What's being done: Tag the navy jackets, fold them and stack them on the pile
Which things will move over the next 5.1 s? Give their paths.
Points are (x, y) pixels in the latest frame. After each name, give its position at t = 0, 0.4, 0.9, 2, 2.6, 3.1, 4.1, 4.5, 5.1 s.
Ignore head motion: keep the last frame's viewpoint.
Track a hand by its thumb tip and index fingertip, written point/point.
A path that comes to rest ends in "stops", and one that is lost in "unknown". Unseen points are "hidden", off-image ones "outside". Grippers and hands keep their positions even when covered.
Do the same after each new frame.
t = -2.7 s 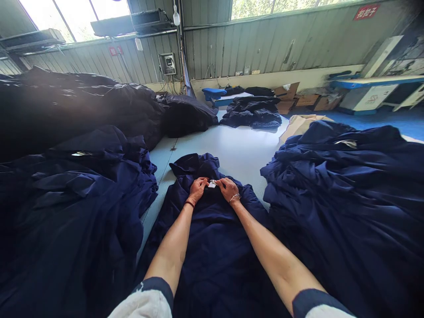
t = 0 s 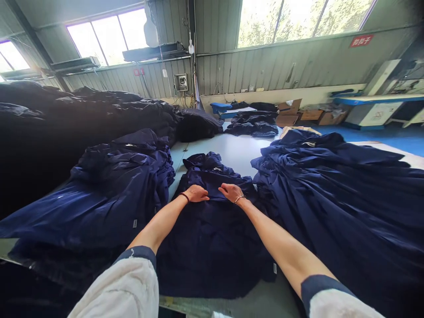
navy hooded jacket: (213, 235) (212, 236) (208, 239) (216, 225) (215, 221) (216, 220) (215, 220) (216, 226) (204, 246)
left hand: (208, 198)/(205, 198) (199, 199)/(204, 198) (193, 186)/(201, 185) (194, 174)/(196, 171) (201, 182)/(199, 170) (200, 181)/(203, 177) (206, 180)/(212, 179) (204, 174)/(211, 171) (180, 165)/(189, 149)
right hand: (219, 189)/(222, 192) (222, 200)/(223, 198) (210, 190)/(210, 189) (243, 176)/(240, 175) (234, 179)/(237, 174) (233, 181)/(233, 177) (233, 184)/(225, 182) (233, 180)/(225, 174) (216, 164)/(209, 154)

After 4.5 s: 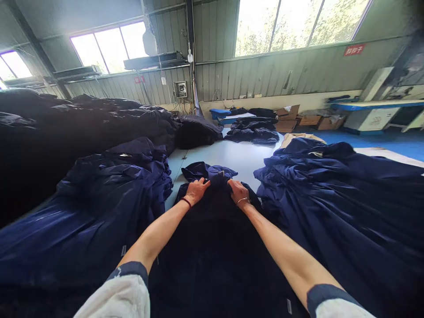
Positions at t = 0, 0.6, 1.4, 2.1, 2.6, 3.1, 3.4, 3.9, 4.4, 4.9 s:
navy hooded jacket: (217, 252) (206, 246) (119, 226) (108, 218) (134, 203) (140, 209) (140, 210) (102, 200) stops
left hand: (204, 186)/(211, 183) (177, 180)/(187, 162) (25, 150)/(40, 123) (35, 120)/(52, 119) (96, 140)/(107, 138) (100, 158)/(111, 151) (101, 154)/(109, 146) (125, 146)/(135, 139) (178, 169)/(189, 161) (201, 192)/(211, 185)
right hand: (235, 192)/(226, 186) (216, 178)/(209, 166) (125, 145)/(117, 132) (83, 136)/(74, 105) (127, 155)/(112, 129) (137, 168)/(136, 149) (129, 155)/(137, 144) (157, 145)/(163, 136) (210, 163)/(215, 155) (221, 184)/(223, 178)

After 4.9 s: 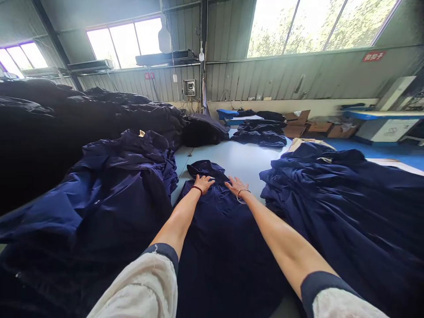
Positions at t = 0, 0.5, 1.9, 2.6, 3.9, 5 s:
navy hooded jacket: (224, 243) (224, 243) (218, 235) stops
left hand: (206, 189)/(215, 183) (213, 188)/(213, 184) (215, 187)/(215, 181) (215, 184)/(216, 186) stops
right hand: (226, 182)/(228, 176) (224, 187)/(225, 182) (223, 188)/(221, 181) (223, 184)/(222, 191) (223, 187)/(222, 187) (221, 186)/(220, 188)

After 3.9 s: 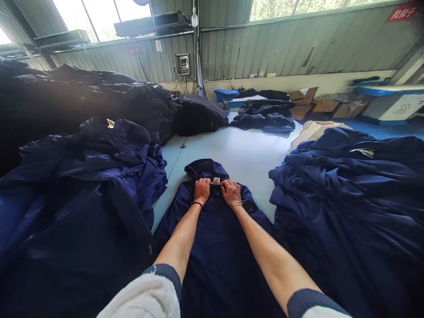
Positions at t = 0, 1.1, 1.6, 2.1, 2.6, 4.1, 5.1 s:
navy hooded jacket: (215, 247) (215, 250) (215, 254) (217, 261) stops

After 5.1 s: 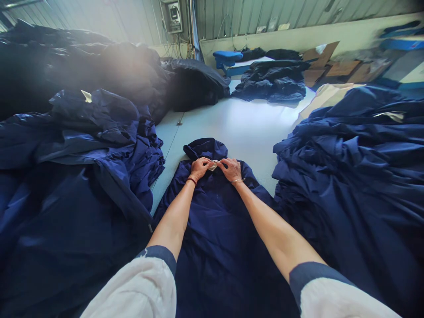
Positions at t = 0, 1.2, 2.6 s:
navy hooded jacket: (216, 230) (217, 226) (217, 257)
left hand: (213, 162)/(213, 166) (204, 157)/(201, 152) (205, 207)/(204, 182)
right hand: (216, 162)/(218, 165) (230, 157)/(231, 152) (224, 187)/(228, 174)

